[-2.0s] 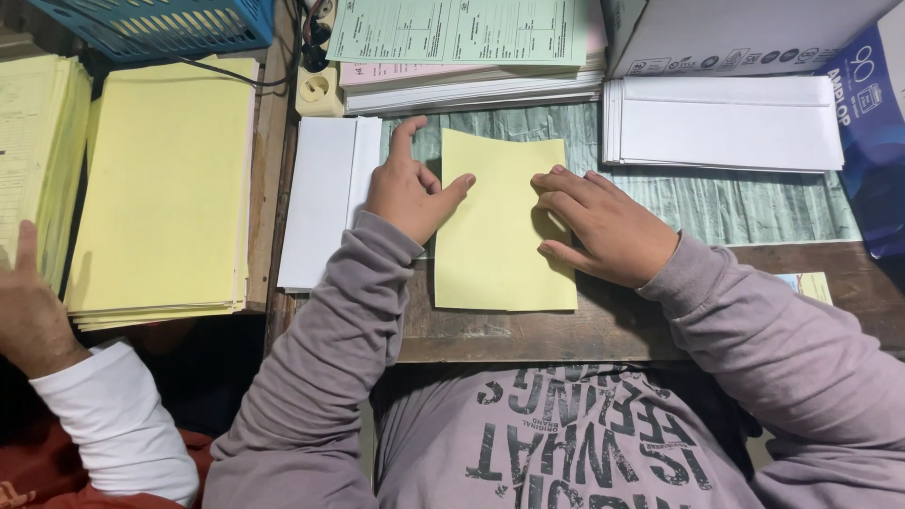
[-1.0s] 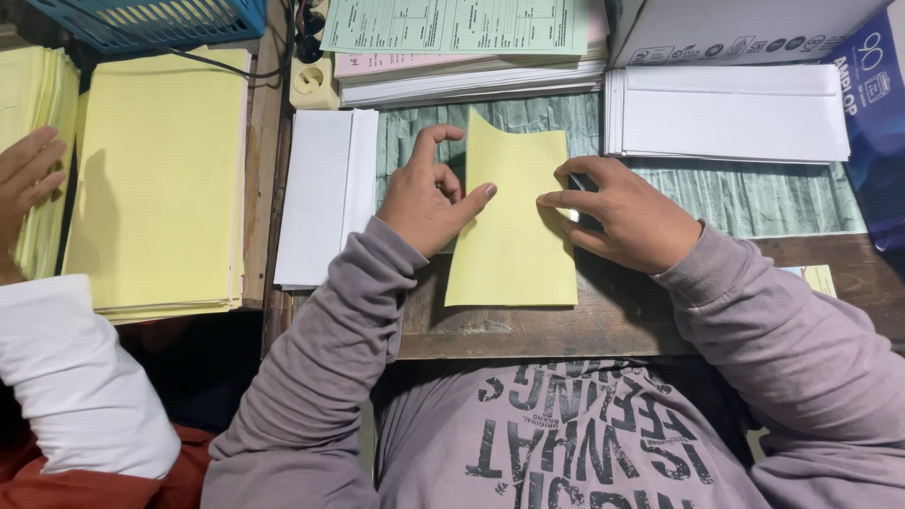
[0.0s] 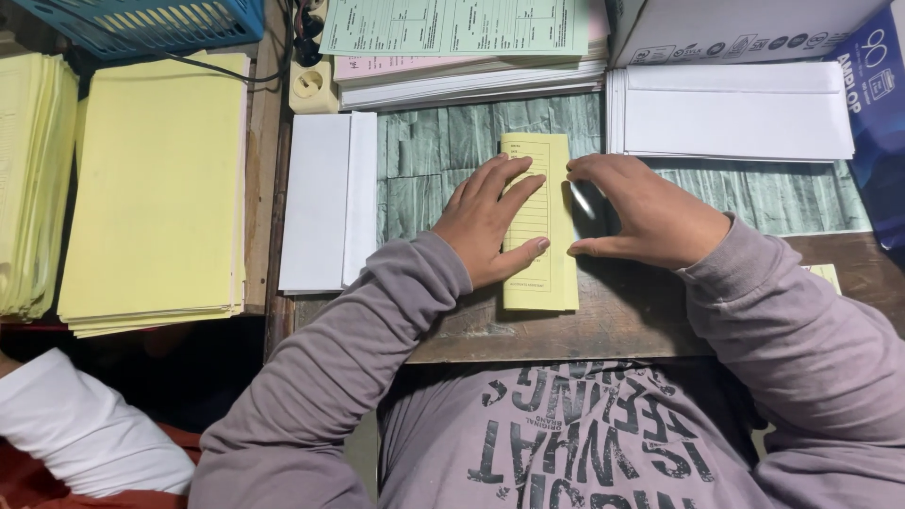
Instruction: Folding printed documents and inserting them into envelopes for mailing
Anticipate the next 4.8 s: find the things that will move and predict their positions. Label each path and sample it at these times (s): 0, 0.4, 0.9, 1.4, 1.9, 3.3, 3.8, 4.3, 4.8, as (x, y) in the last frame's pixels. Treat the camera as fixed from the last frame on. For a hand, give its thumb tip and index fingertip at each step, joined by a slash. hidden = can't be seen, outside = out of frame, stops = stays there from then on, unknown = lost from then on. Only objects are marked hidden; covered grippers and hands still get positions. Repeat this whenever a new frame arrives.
yellow printed form: (539, 222) (536, 223) (536, 224) (537, 224) (537, 224) (540, 211) (544, 206) (551, 198) (550, 206)
left hand: (546, 243)/(541, 180) (551, 246)/(546, 177) (562, 250)/(559, 176) (561, 254)/(562, 178) (563, 256)/(563, 178) (568, 391)/(522, 260) (573, 284)/(537, 258) (579, 249)/(562, 204) (567, 248)/(560, 207)
right hand: (571, 249)/(568, 177) (570, 257)/(580, 170) (571, 258)/(579, 176) (574, 258)/(582, 188) (575, 259)/(586, 196) (522, 182)/(502, 136) (549, 151)/(530, 138) (729, 101)/(731, 62) (736, 90)/(754, 69)

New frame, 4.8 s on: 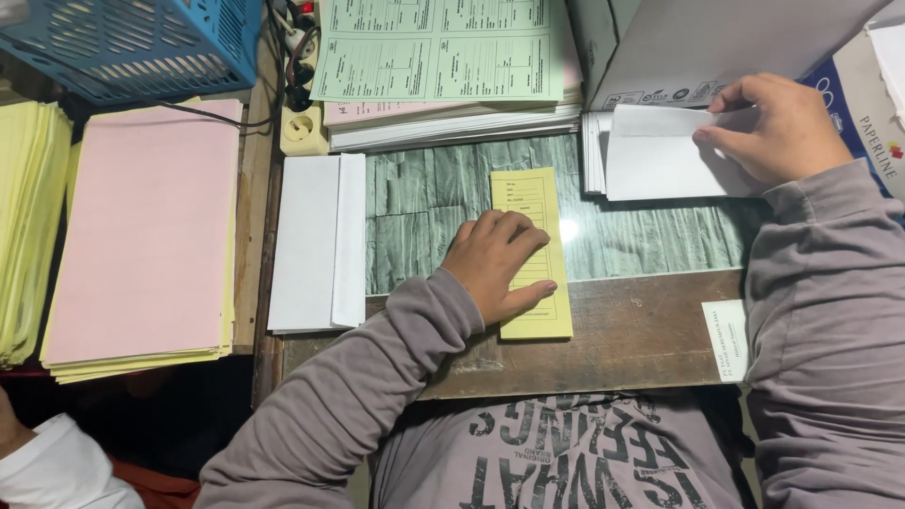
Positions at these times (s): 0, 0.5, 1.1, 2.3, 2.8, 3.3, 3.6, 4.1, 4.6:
yellow printed form: (530, 253) (532, 253) (552, 311) (552, 311) (552, 311) (552, 311) (552, 311) (552, 311) (515, 259)
white envelope: (700, 153) (705, 130) (578, 156) (524, 209) (510, 229) (528, 222) (535, 220) (529, 210) (518, 204)
left hand: (551, 285)/(543, 245) (550, 287)/(543, 245) (540, 257)/(519, 248) (502, 206)/(493, 175) (519, 235)/(439, 140) (505, 252)/(454, 141) (494, 239)/(483, 152) (490, 237)/(492, 180) (459, 234)/(502, 178)
right hand: (702, 134)/(717, 115) (742, 97)/(762, 89) (628, 180)/(656, 87) (552, 211)/(534, 195) (531, 235)/(528, 224) (516, 229)/(514, 219) (524, 232)/(520, 206) (521, 261)/(518, 234) (553, 234)/(517, 201)

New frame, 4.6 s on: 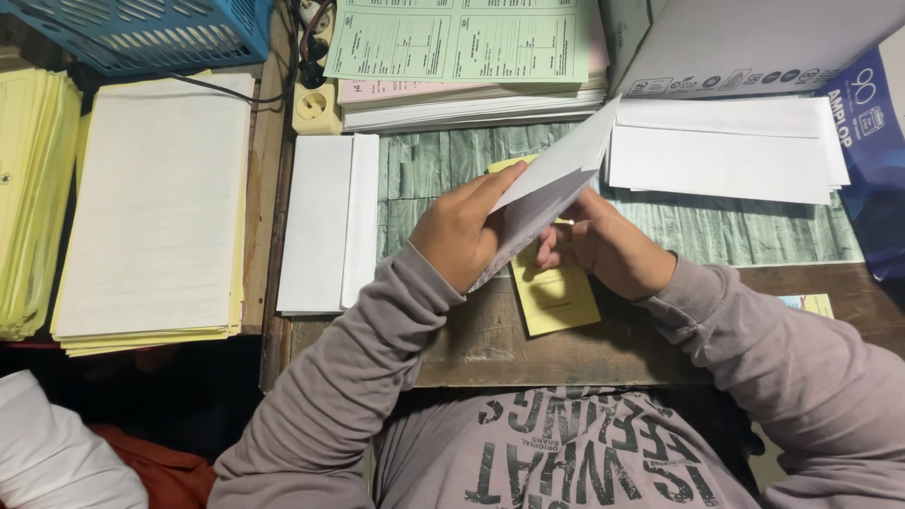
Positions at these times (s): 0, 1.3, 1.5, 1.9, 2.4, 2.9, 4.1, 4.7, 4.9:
yellow printed form: (544, 254) (555, 253) (558, 305) (575, 254) (560, 246) (586, 260) (605, 194) (537, 203) (537, 197)
white envelope: (537, 195) (519, 210) (545, 203) (490, 200) (475, 194) (479, 197) (477, 191) (480, 204) (487, 218)
left hand: (474, 223)/(522, 167) (502, 222)/(496, 142) (518, 241)/(508, 126) (469, 209)/(432, 102) (464, 194)/(413, 110) (475, 193)/(420, 111) (477, 177)/(419, 117) (485, 186)/(471, 121) (504, 200)/(482, 123)
right hand: (573, 227)/(535, 192) (524, 302)/(518, 185) (539, 279)/(527, 231) (563, 234)/(523, 221) (514, 278)/(521, 182) (571, 300)/(560, 174) (620, 183)/(631, 167) (594, 197)/(558, 174) (584, 195)/(550, 185)

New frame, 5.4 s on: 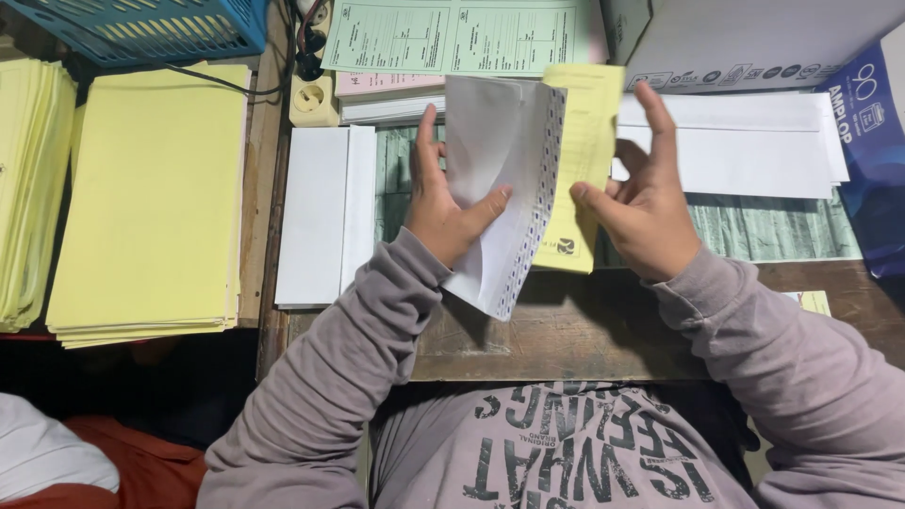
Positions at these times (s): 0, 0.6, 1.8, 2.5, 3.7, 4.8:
yellow printed form: (577, 170) (603, 163) (560, 202) (567, 207) stops
white envelope: (498, 192) (478, 177) (472, 179) (488, 180) (491, 177) (485, 194)
left hand: (506, 190)/(429, 108) (487, 181)/(405, 107) (495, 182)/(413, 110) (515, 197)/(429, 110) (524, 207)/(430, 109) (469, 168)/(415, 117)
right hand: (574, 191)/(636, 91) (579, 211)/(599, 149) (541, 237)/(543, 167) (560, 217)/(554, 170) (569, 211)/(563, 156) (562, 227)/(580, 134)

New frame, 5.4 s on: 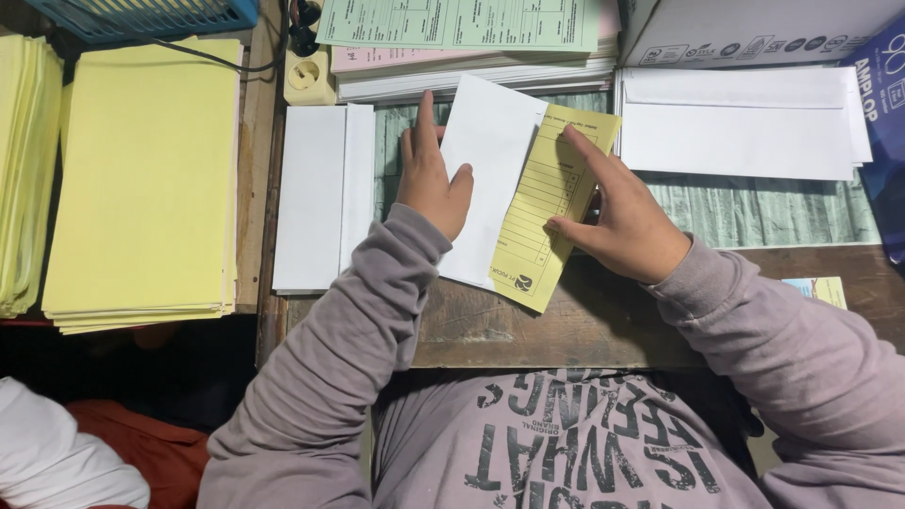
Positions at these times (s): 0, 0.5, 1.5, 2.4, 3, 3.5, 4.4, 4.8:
yellow printed form: (554, 206) (567, 194) (562, 195) (598, 180) (608, 169) (604, 171) (590, 178) (578, 182)
left hand: (458, 169)/(427, 94) (440, 147)/(420, 95) (510, 196)/(466, 101) (533, 238)/(496, 128) (524, 220)/(489, 137) (516, 222)/(501, 136) (496, 212)/(516, 191) (509, 211)/(503, 179)
right hand: (557, 225)/(569, 128) (565, 206)/(587, 110) (571, 203)/(579, 112) (603, 176)/(612, 96) (610, 166)/(621, 89) (607, 166)/(613, 93) (599, 176)/(590, 112) (570, 203)/(589, 111)

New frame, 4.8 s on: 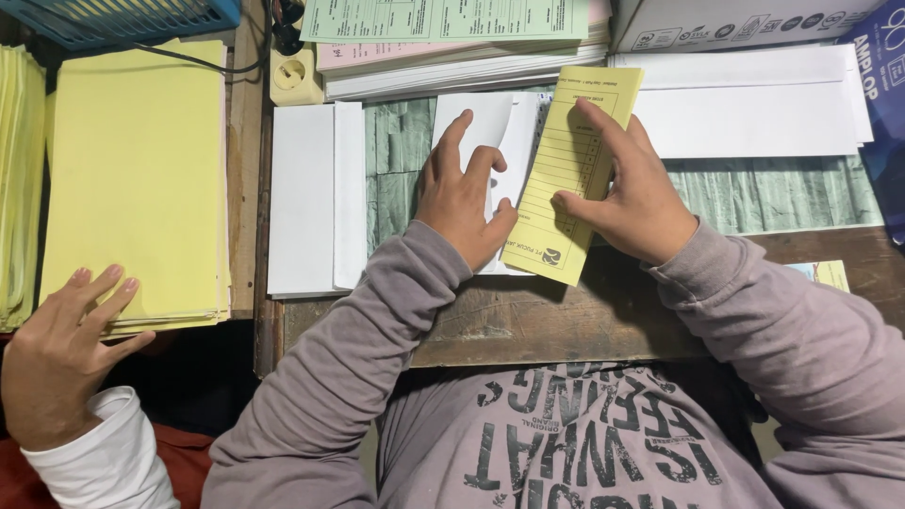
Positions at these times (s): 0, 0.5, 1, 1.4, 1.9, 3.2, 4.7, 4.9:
yellow printed form: (571, 174) (550, 191) (544, 190) (531, 186) (532, 186) (563, 96) hidden hidden
white envelope: (488, 184) (484, 185) (481, 185) (482, 185) (479, 182) (512, 148) (500, 148) (499, 150)
left hand: (502, 205)/(495, 173) (489, 202)/(495, 175) (493, 207)/(506, 168) (501, 211)/(516, 166) (479, 163)/(471, 114) (473, 145)/(454, 92) (464, 142)/(432, 92) (464, 142)/(435, 93)
right hand: (564, 195)/(579, 100) (551, 195)/(555, 122) (547, 178)/(536, 126) (522, 180)/(512, 123) (509, 198)/(514, 109) (552, 159)/(562, 114) (561, 151)/(581, 166) (585, 131)/(582, 161)

